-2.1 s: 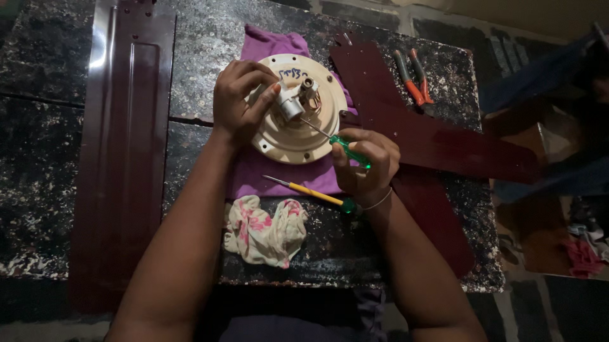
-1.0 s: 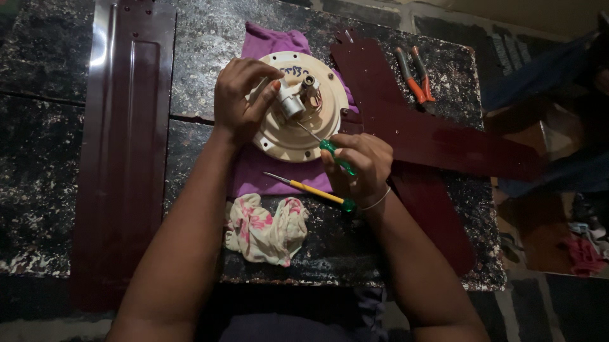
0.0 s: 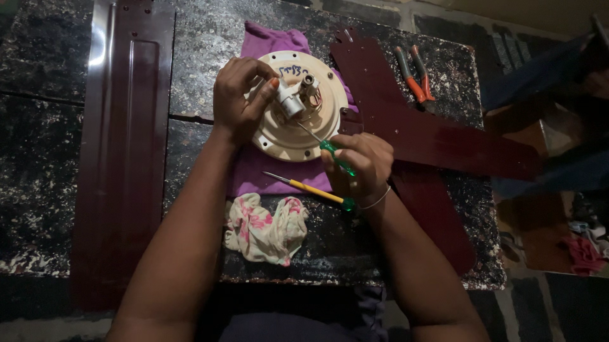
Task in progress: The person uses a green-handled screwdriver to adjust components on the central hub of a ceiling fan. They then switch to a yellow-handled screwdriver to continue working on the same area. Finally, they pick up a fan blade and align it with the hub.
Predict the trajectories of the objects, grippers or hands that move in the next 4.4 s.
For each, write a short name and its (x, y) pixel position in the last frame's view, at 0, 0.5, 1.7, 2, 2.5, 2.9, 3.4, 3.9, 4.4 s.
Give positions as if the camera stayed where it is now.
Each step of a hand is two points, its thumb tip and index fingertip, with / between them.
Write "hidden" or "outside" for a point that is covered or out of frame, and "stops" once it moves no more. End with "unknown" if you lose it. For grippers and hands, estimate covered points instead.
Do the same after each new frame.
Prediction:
green-handled screwdriver: (328, 147) (333, 145) (334, 151) (331, 151) (332, 151) (325, 154) (334, 152) (335, 142) (340, 141)
left hand: (277, 80)/(269, 85) (277, 82)/(269, 85) (272, 81)/(271, 95) (276, 80)/(273, 82) (279, 80)/(278, 72) (282, 89)/(287, 72) (276, 85)/(279, 82) (280, 95)/(291, 73) (271, 96)/(277, 86)
right hand: (323, 147)/(341, 150) (328, 144)/(349, 149) (332, 148)/(349, 154) (329, 149)/(347, 155) (328, 148)/(347, 153) (320, 154)/(340, 159) (330, 149)/(349, 156) (329, 141)/(351, 148) (341, 137)/(359, 144)

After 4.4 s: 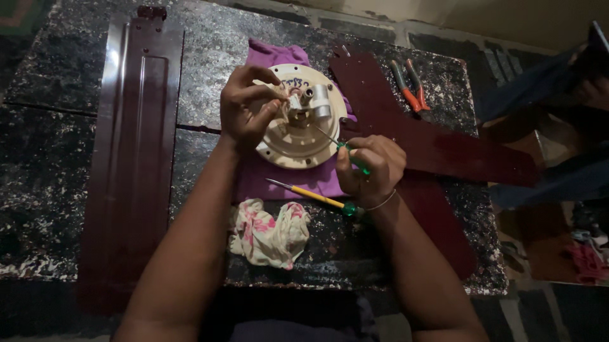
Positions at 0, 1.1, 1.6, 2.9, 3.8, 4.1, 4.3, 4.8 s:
green-handled screwdriver: (341, 147) (332, 147) (340, 143) (377, 111) (374, 115) (369, 117) stops
left hand: (275, 108)/(281, 98) (286, 111)/(286, 98) (288, 114)/(281, 103) (303, 115)/(293, 109) (310, 115)/(299, 107) (307, 117)/(296, 110) (306, 116)/(299, 108) (311, 119)/(299, 111)
right hand: (341, 144)/(358, 149) (326, 148)/(347, 152) (337, 140)/(357, 147) (388, 105)/(402, 108) (384, 105)/(396, 108) (379, 108)/(391, 111) stops

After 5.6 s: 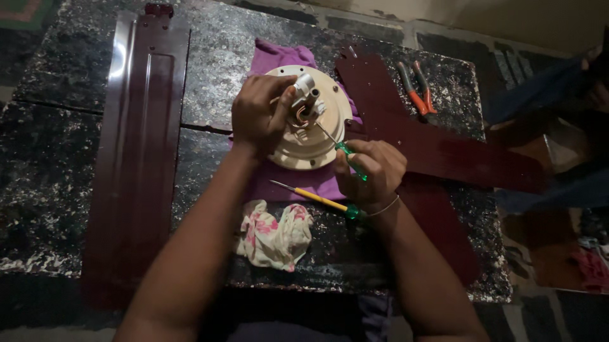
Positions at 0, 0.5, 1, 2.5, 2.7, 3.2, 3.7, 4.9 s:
green-handled screwdriver: (341, 147) (343, 145) (349, 140) (348, 140) (347, 140) (347, 140) (345, 139) (350, 135)
left hand: (291, 88)/(292, 81) (290, 88)/(285, 88) (288, 89)/(281, 90) (289, 88)/(282, 88) (288, 88)/(281, 89) (288, 88)/(283, 88) (288, 88)/(282, 89) (311, 122)/(303, 91)
right hand: (336, 149)/(356, 155) (337, 148)/(356, 153) (346, 139)/(364, 146) (342, 139)/(361, 147) (342, 142)/(361, 149) (341, 142)/(361, 149) (342, 140)/(360, 146) (347, 134)/(364, 139)

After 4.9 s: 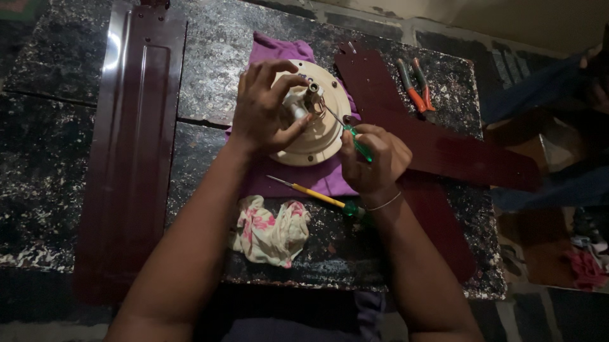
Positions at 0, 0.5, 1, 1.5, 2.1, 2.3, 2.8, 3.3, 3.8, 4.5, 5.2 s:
green-handled screwdriver: (348, 129) (351, 130) (348, 131) (347, 129) (355, 120) (354, 120) (353, 125) (347, 133) (345, 130) (355, 124) (367, 117)
left hand: (308, 116)/(301, 85) (301, 112)/(297, 80) (295, 91)/(293, 72) (287, 81)/(292, 75) (278, 75)/(281, 66) (281, 74)/(283, 69) (272, 70)/(277, 70) (271, 69)/(276, 74) (270, 70)/(277, 76) (262, 65)/(273, 75) (265, 67)/(274, 76)
right hand: (345, 129)/(362, 134) (350, 127)/(368, 133) (348, 130)/(362, 133) (343, 129)/(360, 132) (363, 121)/(375, 121) (363, 121)/(377, 122) (360, 120)/(369, 128) (353, 127)/(364, 130) (348, 128)/(363, 132) (364, 120)/(375, 123) (377, 110)/(391, 115)

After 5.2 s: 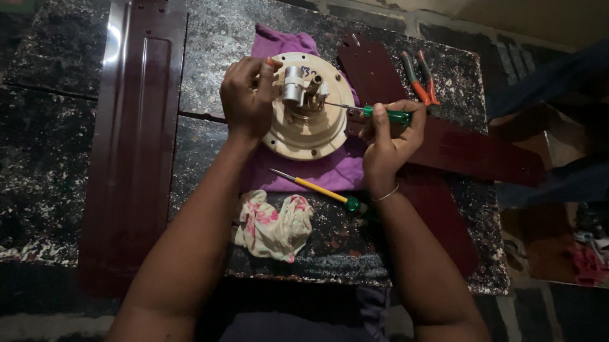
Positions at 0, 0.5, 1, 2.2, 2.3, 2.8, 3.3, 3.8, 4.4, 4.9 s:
green-handled screwdriver: (368, 111) (369, 109) (366, 106) (368, 103) (368, 103) (367, 132) (349, 136) stops
left hand: (266, 60)/(275, 70) (274, 69)/(279, 76) (276, 69)/(281, 77) (276, 69)/(282, 78) (275, 69)/(282, 77) (276, 68)/(278, 80) (276, 67)/(277, 82) stops
right hand: (378, 104)/(392, 109) (380, 103)/(392, 106) (377, 100)/(389, 105) (378, 97)/(390, 101) (378, 97)/(390, 101) (376, 126)/(391, 131) (351, 132)/(371, 134) stops

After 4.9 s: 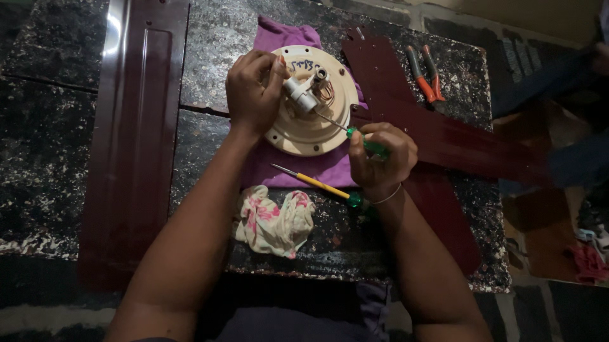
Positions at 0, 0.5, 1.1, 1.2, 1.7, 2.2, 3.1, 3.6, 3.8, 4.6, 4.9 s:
green-handled screwdriver: (351, 133) (348, 134) (347, 134) (347, 134) (347, 135) (365, 130) (381, 114) (374, 117) (369, 114) stops
left hand: (278, 61)/(281, 76) (280, 61)/(279, 71) (278, 61)/(281, 75) (279, 61)/(282, 75) (282, 61)/(282, 72) (275, 59)/(277, 69) (267, 56)/(273, 64) (269, 57)/(274, 67) (266, 60)/(273, 66) (268, 59)/(274, 69) (268, 61)/(275, 73)
right hand: (357, 129)/(374, 133) (352, 130)/(370, 135) (350, 129)/(367, 134) (348, 130)/(366, 133) (345, 130)/(363, 135) (374, 124)/(393, 121) (379, 122)/(392, 121) (384, 124)/(390, 114) (376, 120)/(385, 108) (374, 116)/(383, 99) (375, 115)/(377, 102)

